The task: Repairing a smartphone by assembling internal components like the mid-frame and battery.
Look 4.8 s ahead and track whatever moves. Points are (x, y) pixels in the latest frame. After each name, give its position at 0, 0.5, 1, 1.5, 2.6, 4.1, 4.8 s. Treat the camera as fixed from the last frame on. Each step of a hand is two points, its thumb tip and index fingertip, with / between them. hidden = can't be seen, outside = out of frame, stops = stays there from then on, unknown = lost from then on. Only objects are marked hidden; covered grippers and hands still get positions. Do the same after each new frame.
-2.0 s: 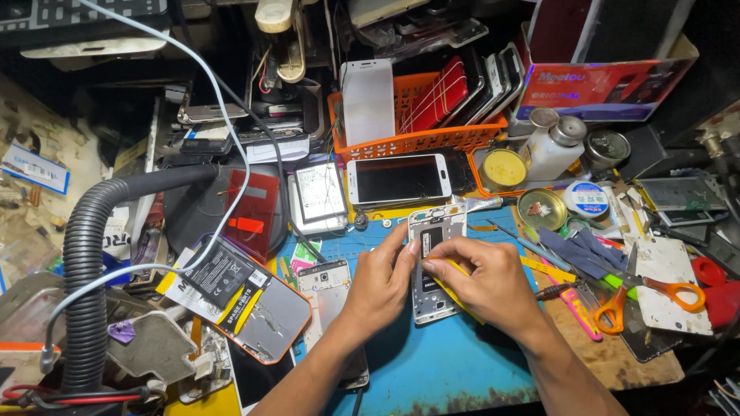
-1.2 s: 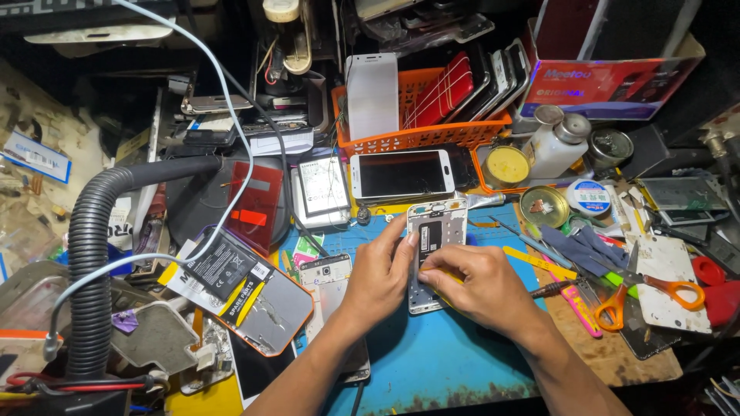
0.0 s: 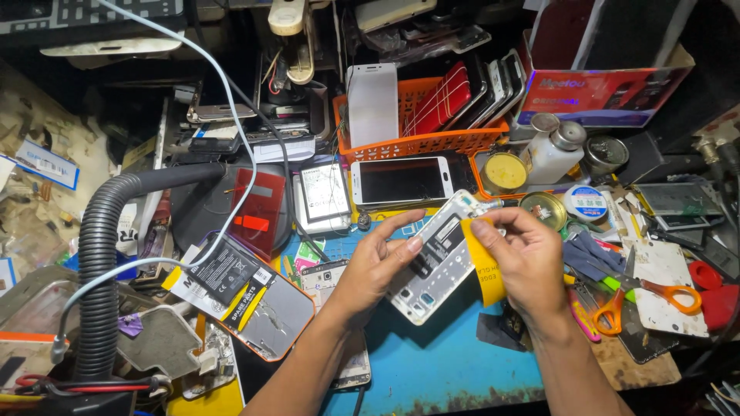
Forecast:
white phone mid-frame: (439, 258) (431, 245) (430, 251) (427, 253) (424, 253) (430, 252) (430, 255)
yellow plastic pry card: (484, 263) (487, 231) (483, 239) (475, 237) (464, 245) (450, 256) (464, 267)
left hand: (420, 243)/(425, 213) (403, 227)/(420, 209) (405, 228)/(422, 216) (407, 227)/(426, 219) (416, 238)/(430, 226) (419, 240)/(435, 226) (420, 242)/(436, 227)
right hand: (470, 225)/(474, 221) (484, 216)/(488, 204) (482, 228)/(493, 201) (456, 240)/(461, 219) (445, 244)/(450, 228) (439, 249)/(446, 235) (450, 241)/(453, 230)

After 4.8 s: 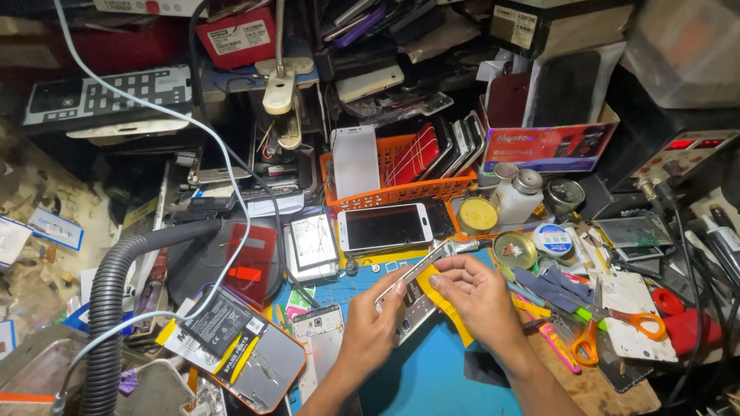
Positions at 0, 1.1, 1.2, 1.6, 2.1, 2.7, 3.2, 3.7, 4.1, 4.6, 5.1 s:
white phone mid-frame: (413, 295) (402, 283) (405, 284) (410, 287) (402, 267) (379, 268) (374, 299) (390, 305) (388, 306) (383, 302) (365, 295)
black phone battery: (414, 291) (406, 272) (408, 273) (414, 278) (405, 258) (378, 279) (380, 303) (395, 313) (393, 314) (388, 297) (367, 299)
yellow plastic pry card: (446, 304) (468, 292) (473, 286) (486, 302) (470, 295) (452, 286) (415, 316) (419, 321) (420, 326) (422, 338) (434, 329)
left hand: (402, 283)/(417, 268) (378, 267)/(395, 258) (381, 269)/(398, 258) (383, 268)/(403, 261) (376, 262)/(400, 259) (366, 262)/(371, 253) (349, 260)/(390, 244) (369, 265)/(405, 269) (367, 265)/(405, 269) (359, 263)/(405, 275) (344, 258)/(365, 245)
right hand: (432, 280)/(434, 270) (461, 265)/(457, 247) (468, 255)/(461, 243) (442, 277)/(436, 266) (456, 286)/(437, 271) (437, 271)/(437, 239) (398, 290)/(402, 284) (399, 289)/(402, 285) (396, 299)/(396, 292) (393, 312)/(396, 310) (419, 307)/(413, 300)

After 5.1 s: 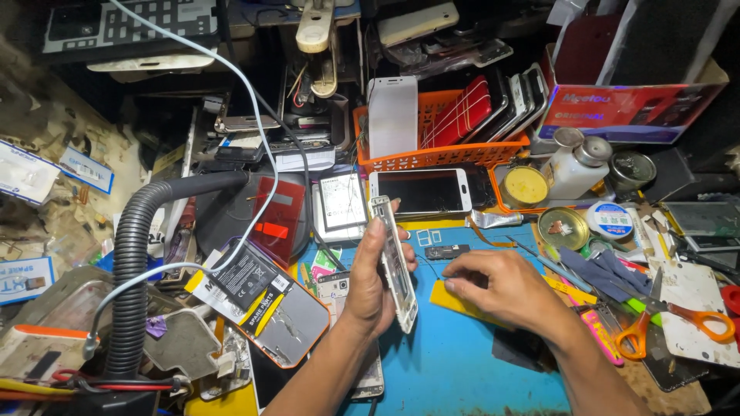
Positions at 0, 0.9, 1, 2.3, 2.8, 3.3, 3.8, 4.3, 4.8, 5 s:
white phone mid-frame: (394, 263) (404, 244) (397, 243) (403, 246) (398, 310) (360, 308) (375, 298) (356, 361) stops
black phone battery: (397, 268) (398, 282) (396, 277) (485, 217) (481, 229) (470, 238) (461, 242) (379, 244) (382, 214) (374, 219)
left hand: (376, 224)/(398, 210) (380, 218)/(388, 225) (373, 216)/(384, 224) (366, 213)/(375, 216) (376, 265)/(383, 270) (340, 267)/(338, 242) (363, 268)/(347, 238) (387, 244)/(388, 242) (382, 209)/(386, 203) (374, 212)/(377, 206)
right hand: (451, 281)/(445, 273) (440, 295)/(426, 257) (437, 283)/(437, 245) (492, 242)/(526, 180) (500, 233)/(504, 202) (489, 241)/(489, 229) (483, 246)/(482, 234) (429, 273)/(425, 261) (385, 288)/(383, 286) (396, 270)/(393, 266)

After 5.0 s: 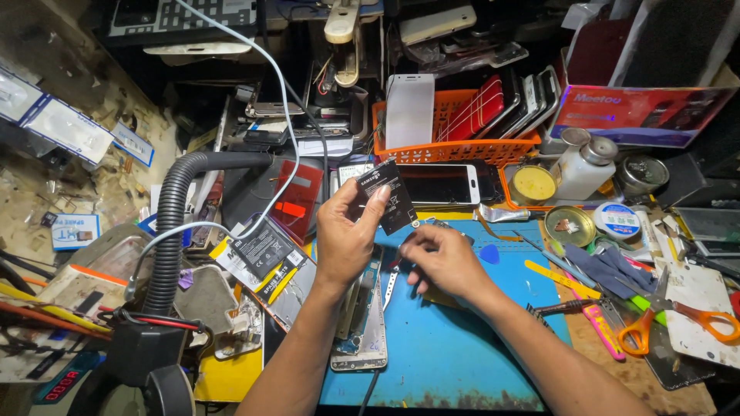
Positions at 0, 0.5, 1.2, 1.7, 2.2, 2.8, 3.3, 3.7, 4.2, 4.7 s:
white phone mid-frame: (358, 303) (358, 303) (364, 270) (366, 271) (364, 279) (349, 259) (351, 251) (382, 219) (380, 217) (408, 212)
black phone battery: (385, 198) (431, 236) (461, 284) stops
white phone with black screen: (434, 185) (434, 185) (434, 185) (432, 183) (432, 180) (441, 178) (434, 184) (450, 183) (450, 183) hidden
translucent white protective sleeve: (409, 111) (409, 111) (409, 111) (409, 111) (409, 111) (409, 111) (409, 111) (408, 110) (406, 110) (484, 148)
white replacement display panel: (409, 109) (409, 109) (409, 109) (409, 109) (409, 109) (409, 109) (409, 109) (409, 108) (406, 108) (492, 143)
left hand: (386, 190)/(388, 186) (428, 237)/(427, 227) (373, 270)/(344, 221) (377, 268)/(344, 218) (352, 236)/(344, 196) (312, 205)/(345, 191) (316, 192)/(357, 176) (366, 163)/(411, 146) (369, 163)/(420, 158) (379, 178)/(422, 165)
right hand: (404, 252)/(401, 249) (441, 241)/(438, 214) (458, 264)/(451, 245) (472, 213)/(472, 179) (473, 199)/(468, 190) (482, 197)/(478, 184) (466, 192)/(465, 171) (413, 121)/(430, 91) (421, 105)/(429, 93) (523, 151)/(564, 123)

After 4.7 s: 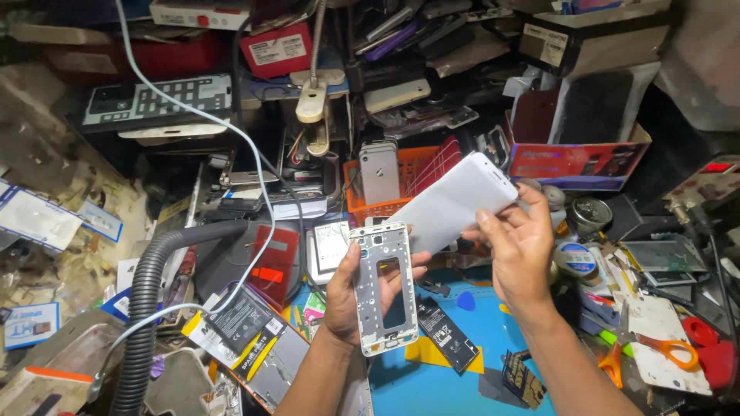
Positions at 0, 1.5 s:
white phone mid-frame: (385, 288) (366, 277)
translucent white protective sleeve: (449, 208) (437, 219)
white replacement display panel: (456, 203) (517, 194)
left hand: (355, 242)/(394, 226) (347, 236)/(377, 224)
right hand: (483, 210)/(514, 184) (565, 199)/(565, 196)

